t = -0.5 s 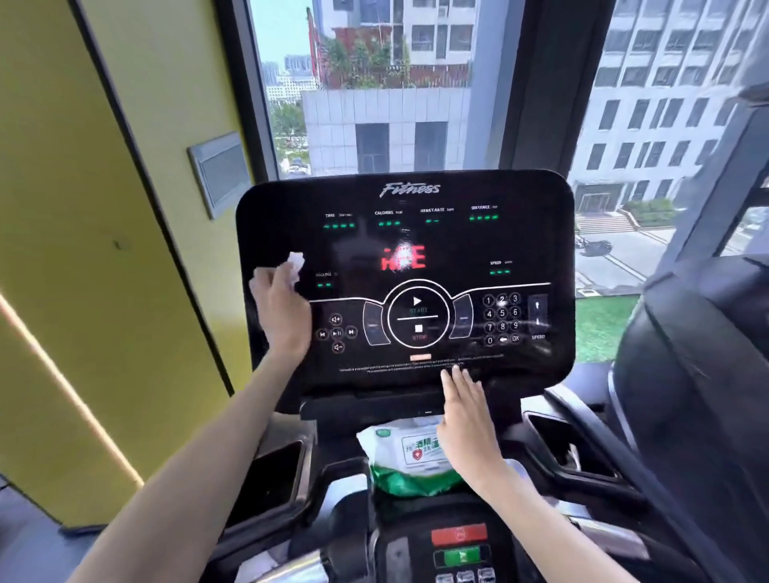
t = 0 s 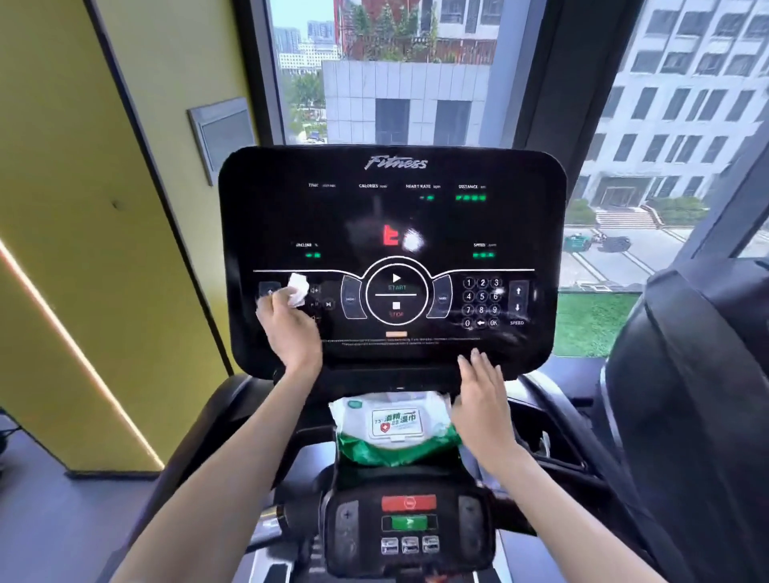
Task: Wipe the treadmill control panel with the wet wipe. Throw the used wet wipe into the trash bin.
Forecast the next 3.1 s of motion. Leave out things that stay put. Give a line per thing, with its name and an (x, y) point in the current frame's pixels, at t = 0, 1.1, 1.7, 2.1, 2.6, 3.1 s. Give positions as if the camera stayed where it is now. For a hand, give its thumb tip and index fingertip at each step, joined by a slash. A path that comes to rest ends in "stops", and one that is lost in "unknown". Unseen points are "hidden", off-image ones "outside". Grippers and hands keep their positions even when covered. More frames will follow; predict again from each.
white wet wipe: (296, 287) (476, 322) (481, 343) (655, 548) hidden hidden
left hand: (290, 319)/(295, 294) (458, 329)/(472, 316) (457, 336)/(482, 333) (622, 533)/(652, 522) unknown
right hand: (460, 389)/(466, 346) (509, 396)/(493, 354) (500, 361)/(510, 338) outside/(693, 582) unknown

